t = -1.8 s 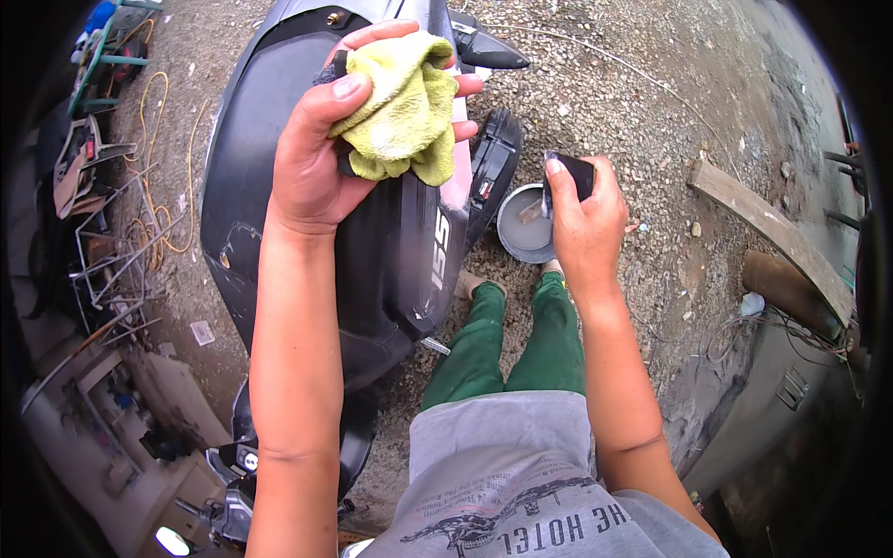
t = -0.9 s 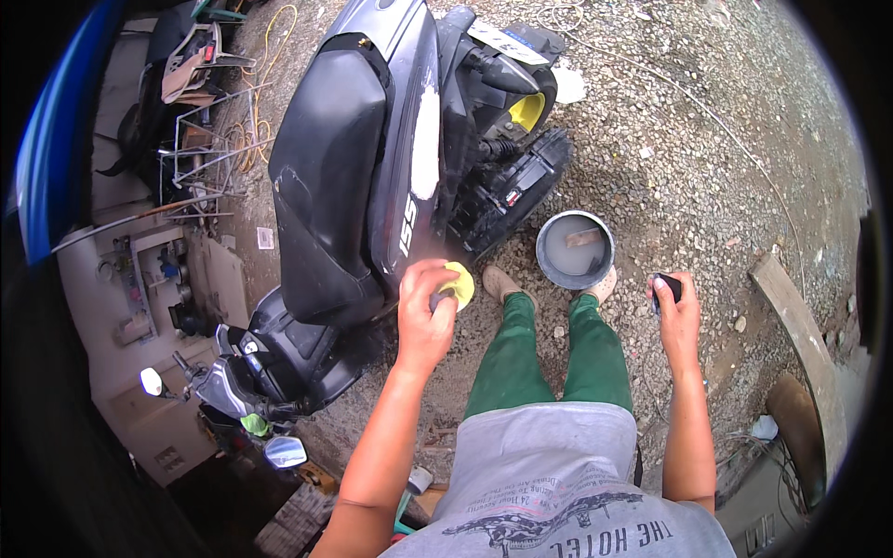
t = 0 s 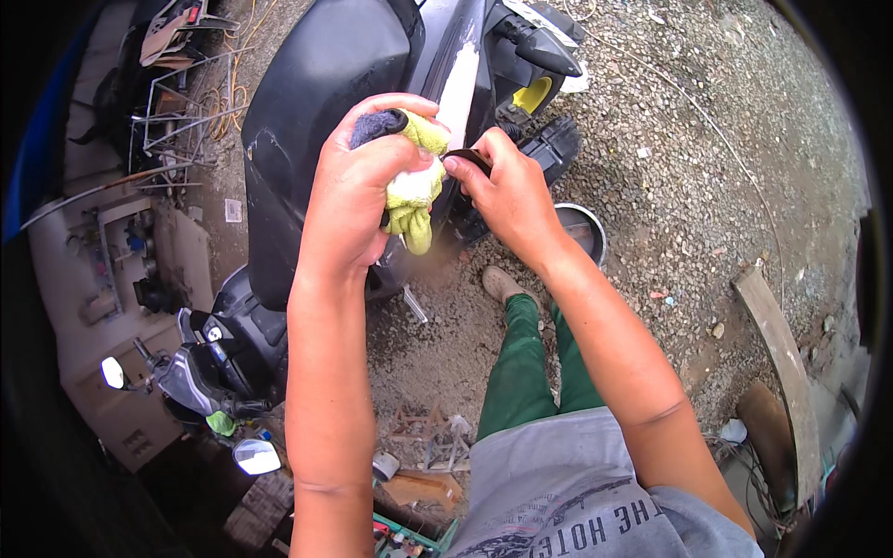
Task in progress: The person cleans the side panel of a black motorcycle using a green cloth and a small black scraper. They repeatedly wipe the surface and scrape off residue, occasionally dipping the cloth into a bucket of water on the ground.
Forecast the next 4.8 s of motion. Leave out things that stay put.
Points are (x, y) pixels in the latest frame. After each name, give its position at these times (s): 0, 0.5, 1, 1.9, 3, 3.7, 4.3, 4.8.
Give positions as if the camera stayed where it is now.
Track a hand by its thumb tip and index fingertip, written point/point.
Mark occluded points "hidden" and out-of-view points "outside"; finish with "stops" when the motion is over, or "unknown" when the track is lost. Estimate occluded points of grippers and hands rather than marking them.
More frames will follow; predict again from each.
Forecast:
yellow-green and gray cloth: (406, 174) (445, 156) (463, 252) (477, 251) (463, 241) stops
black sandpaper piece: (467, 160) (489, 150) (483, 129) (473, 155) (472, 120) (471, 163) (464, 165) (471, 120)
left hand: (416, 152)/(426, 105) (480, 107)/(472, 113) (468, 262)/(420, 186) (481, 262)/(423, 186) (474, 253)/(416, 174) (463, 262)/(422, 172) stops
right hand: (448, 168)/(475, 162) (455, 154)/(477, 148) (462, 145)/(486, 141) (454, 162)/(479, 159) (456, 130)/(478, 130) (456, 151)/(481, 147) (449, 153)/(477, 140) (451, 131)/(482, 124)

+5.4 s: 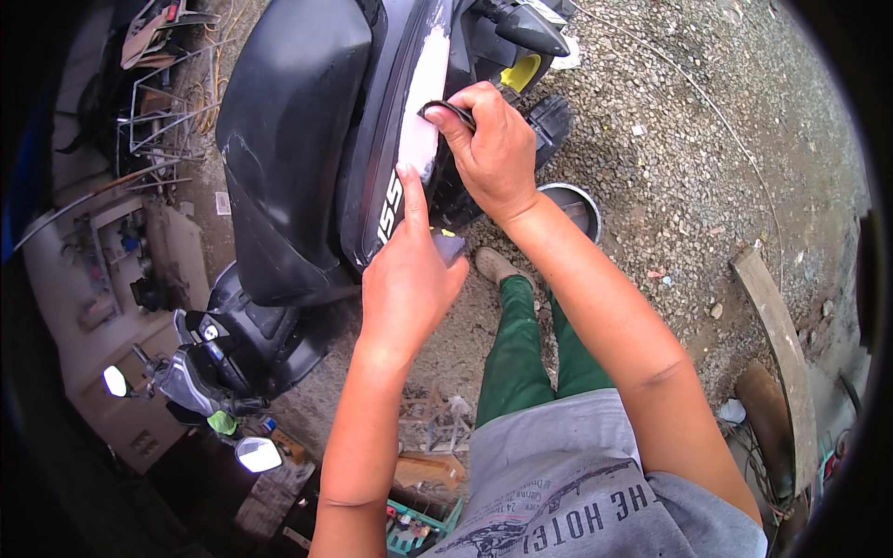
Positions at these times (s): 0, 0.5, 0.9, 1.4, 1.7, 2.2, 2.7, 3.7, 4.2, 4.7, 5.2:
yellow-green and gray cloth: (446, 244) (431, 33) (386, 228) (516, 322) (530, 314) (528, 257) (532, 227) (519, 247) (516, 247) (514, 233) (528, 231)
black sandpaper piece: (446, 113) (593, 238) (633, 263) (587, 285) (560, 283) (560, 253) (558, 244) (553, 224) (537, 223) (540, 205) (539, 200)
left hand: (449, 261)/(392, 169) (458, 66)/outside (433, 263)/(455, 240) (518, 333)/(521, 302) (539, 319)/(537, 303) (533, 245)/(531, 248) (532, 227)/(526, 225) (532, 231)/(524, 215) (526, 225)/(524, 224) (521, 215)/(518, 212) (536, 209)/(536, 209)
right hand: (421, 128)/(454, 115) (581, 232)/(597, 230) (630, 260)/(637, 258) (593, 287)/(596, 283) (569, 282)/(570, 278) (562, 247)/(565, 248) (541, 206)/(546, 200) (558, 224)/(550, 215) (553, 226)/(547, 206) (551, 201)/(547, 200) (552, 185)/(545, 188)

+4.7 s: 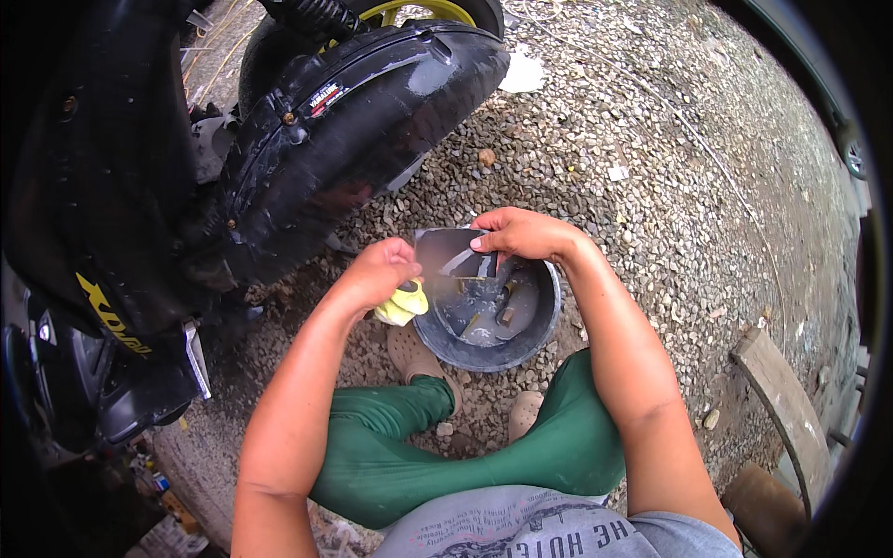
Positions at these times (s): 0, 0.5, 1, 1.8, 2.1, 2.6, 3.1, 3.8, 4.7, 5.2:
yellow-green and gray cloth: (402, 301) (422, 296) (418, 297) (437, 302) (421, 304) (448, 287) (454, 288) (456, 292) (475, 327) (484, 343)
black sandpaper piece: (455, 254) (451, 239) (453, 232) (455, 243) (436, 249) (458, 228) (451, 208) (476, 210) (511, 189) (596, 233)
small wooden sanding block: hidden hidden hidden hidden hidden (507, 215) (469, 220) (479, 245) (519, 194) (599, 243)
left hand: (418, 269)/(414, 264) (440, 253)/(445, 259) (441, 249)/(454, 245) (440, 264)/(455, 274) (434, 266)/(437, 270) (451, 241)/(461, 245) (447, 222)/(468, 235) (472, 230)/(482, 232) (505, 335)/(488, 321) (497, 319)/(499, 320)
right hand: (475, 246)/(469, 249) (477, 210)/(466, 224) (482, 217)/(486, 213) (513, 319)/(507, 311) (496, 311)/(492, 300) (488, 226)/(493, 188) (462, 247)/(475, 197) (500, 210)/(495, 192) (525, 192)/(536, 189) (593, 231)/(581, 236)

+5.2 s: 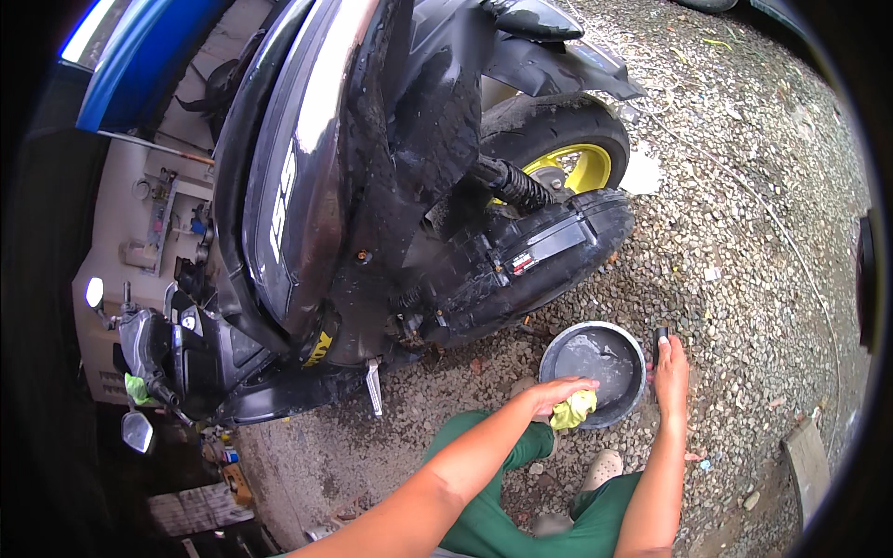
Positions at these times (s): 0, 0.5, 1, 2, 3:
yellow-green and gray cloth: (572, 407) (550, 447) (463, 175) outside (268, 29)
black sandpaper piece: (661, 340) hidden hidden (347, 101) (413, 0)
small wooden sanding block: (661, 349) hidden hidden hidden (408, 15)
left hand: (585, 392)/(586, 392) (551, 472)/(571, 431) (422, 239)/(497, 178) outside outside
right hand: (658, 340)/(652, 340) (532, 421)/(559, 402) (486, 294)/(521, 260) (319, 143)/(345, 77) (367, 45)/outside

